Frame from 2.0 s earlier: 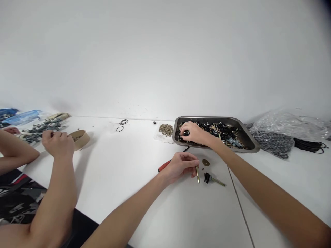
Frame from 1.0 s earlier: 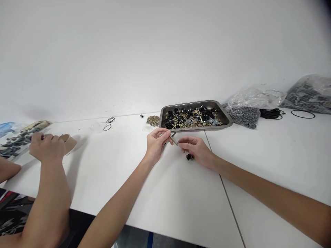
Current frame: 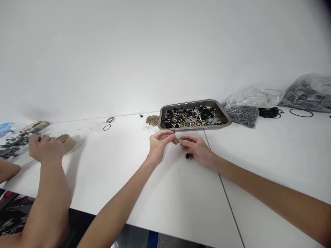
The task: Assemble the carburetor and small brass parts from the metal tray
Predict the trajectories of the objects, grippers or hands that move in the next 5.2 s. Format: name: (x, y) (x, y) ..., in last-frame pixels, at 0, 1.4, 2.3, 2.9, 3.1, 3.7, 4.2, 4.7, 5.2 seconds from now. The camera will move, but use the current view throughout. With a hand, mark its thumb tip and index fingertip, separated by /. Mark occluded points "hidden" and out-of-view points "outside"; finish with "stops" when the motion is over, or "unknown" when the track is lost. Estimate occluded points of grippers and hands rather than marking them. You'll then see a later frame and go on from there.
long brass bolt: (174, 139) (179, 145) (179, 145) (182, 145) (180, 143) (180, 145) (179, 145) (178, 146) (182, 148)
left hand: (175, 135)/(173, 133) (179, 138)/(178, 136) (179, 139)/(177, 137) (179, 138)/(178, 136) (178, 138)/(177, 136) (179, 138)/(178, 137) (178, 138)/(177, 137) (180, 137)/(178, 137) (181, 139)/(179, 141)

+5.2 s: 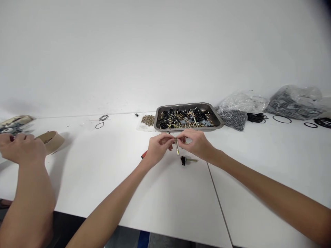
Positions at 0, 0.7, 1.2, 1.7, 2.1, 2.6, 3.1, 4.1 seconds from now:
left hand: (176, 139)/(175, 140) (171, 144)/(173, 145) (171, 143)/(172, 143) (172, 142)/(172, 142) (173, 142)/(172, 142) (175, 139)/(173, 141) stops

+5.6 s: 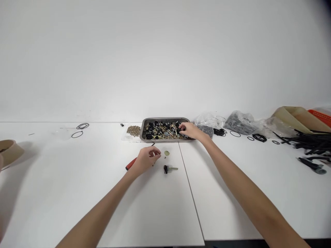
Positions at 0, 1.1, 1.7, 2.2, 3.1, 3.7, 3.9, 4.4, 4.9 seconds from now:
long brass bolt: hidden (155, 148) (159, 151) (160, 154) (159, 159) stops
left hand: (161, 155)/(160, 155) (155, 143)/(151, 143) (157, 145)/(156, 145) (159, 150)/(158, 146) (157, 153)/(158, 154) stops
right hand: (181, 132)/(179, 129) (160, 155)/(156, 151) (157, 149)/(155, 141) (158, 147)/(156, 141) (169, 153)/(168, 152) (168, 157)/(166, 156) (168, 157)/(165, 159) (168, 157)/(167, 158) (176, 151)/(174, 151)

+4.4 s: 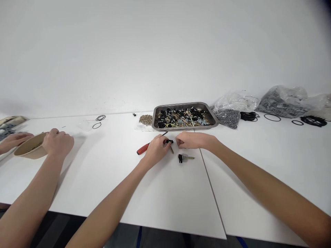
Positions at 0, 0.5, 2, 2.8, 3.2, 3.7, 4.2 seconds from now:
brass bolt with black plastic head: (184, 158) (184, 158) (181, 157) (180, 146) (180, 146) (180, 145) hidden
right hand: (183, 146)/(182, 147) (192, 141)/(190, 140) (190, 160)/(179, 159) (181, 144)/(181, 144) (183, 144)/(180, 142) (181, 144)/(179, 144) unknown

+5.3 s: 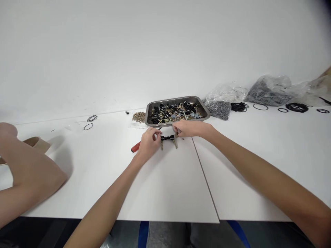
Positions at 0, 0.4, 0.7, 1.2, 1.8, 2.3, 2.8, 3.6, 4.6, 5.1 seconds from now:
flat brass disc: hidden (167, 134) (166, 135) (165, 135) (164, 134) (150, 127) (147, 123) hidden hidden hidden
left hand: (158, 135)/(162, 135) (163, 135)/(164, 135) (165, 137)/(167, 137) (166, 136)/(166, 138) (165, 137)/(165, 139) (152, 128)/(151, 130) (149, 126)/(148, 128) (133, 119)/(133, 124) (166, 114)/(168, 114) (165, 139)/(167, 137)
right hand: (182, 135)/(178, 134) (172, 135)/(171, 134) (171, 135)/(170, 135) (182, 138)/(179, 137) (186, 138)/(183, 138) (183, 139)/(180, 136) (181, 138)/(181, 138) (142, 111)/(141, 110) (201, 131)/(199, 136) (172, 140)/(168, 138)

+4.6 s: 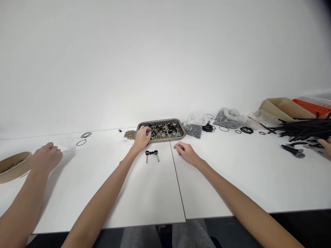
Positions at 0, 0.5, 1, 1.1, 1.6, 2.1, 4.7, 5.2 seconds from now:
long brass bolt: (147, 159) (150, 156) (153, 153) (156, 150) (158, 147) stops
brass bolt with black plastic head: (157, 155) (154, 152) (170, 148) stops
black plastic knob: (148, 153) (148, 152) (147, 148) (148, 148) (152, 148) stops
left hand: (151, 133)/(153, 133) (149, 153)/(152, 152) (151, 148)/(150, 144) (153, 146)/(152, 143) (143, 143)/(142, 143) (147, 143)/(145, 142) unknown
right hand: (176, 146)/(176, 151) (155, 154)/(152, 152) (170, 146)/(170, 144) (174, 146)/(173, 144) (174, 137)/(175, 143) (167, 138)/(167, 148) unknown

